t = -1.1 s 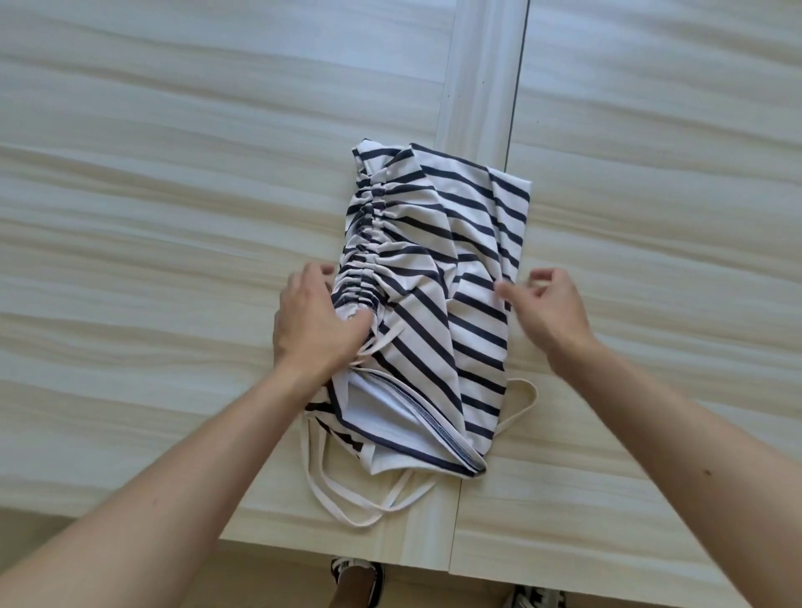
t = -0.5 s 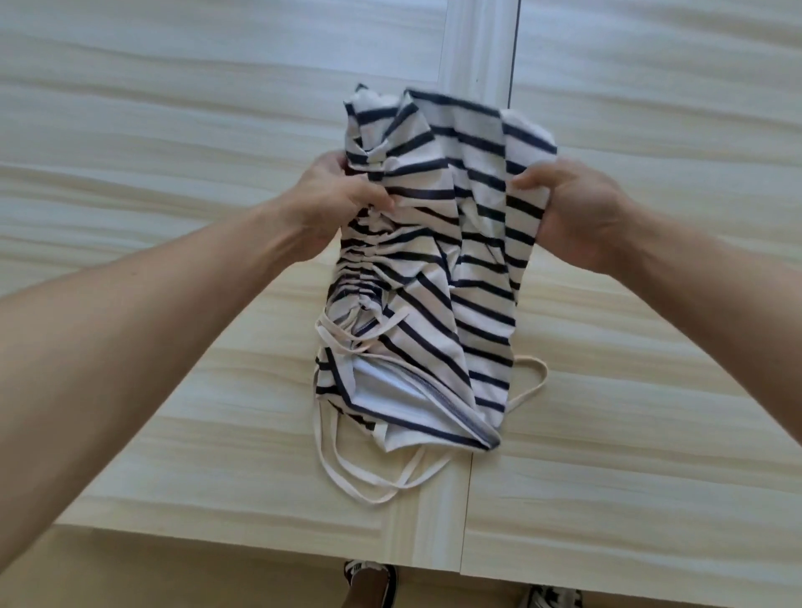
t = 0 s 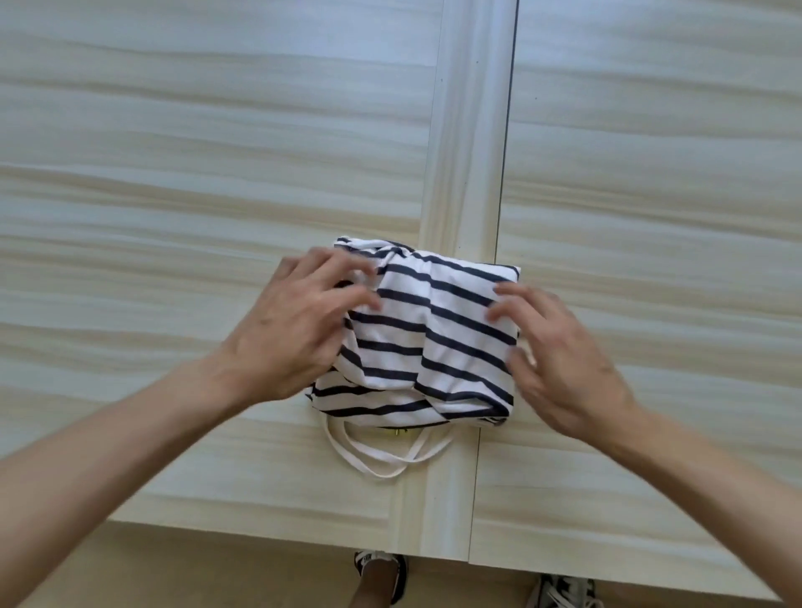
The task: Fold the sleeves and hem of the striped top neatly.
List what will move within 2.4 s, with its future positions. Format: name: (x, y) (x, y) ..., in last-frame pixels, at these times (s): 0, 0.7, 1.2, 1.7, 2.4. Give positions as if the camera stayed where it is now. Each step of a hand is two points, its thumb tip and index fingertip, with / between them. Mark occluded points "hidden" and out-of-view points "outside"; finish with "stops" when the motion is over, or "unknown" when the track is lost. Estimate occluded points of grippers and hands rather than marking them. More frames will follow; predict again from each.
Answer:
black and white striped top: (420, 336) (414, 340) (616, 322) hidden outside
left hand: (355, 321)/(389, 302) (394, 331)/(343, 302) (633, 302)/(606, 263) unknown
right hand: (501, 345)/(478, 313) (455, 342)/(488, 322) (688, 315)/(722, 294) unknown

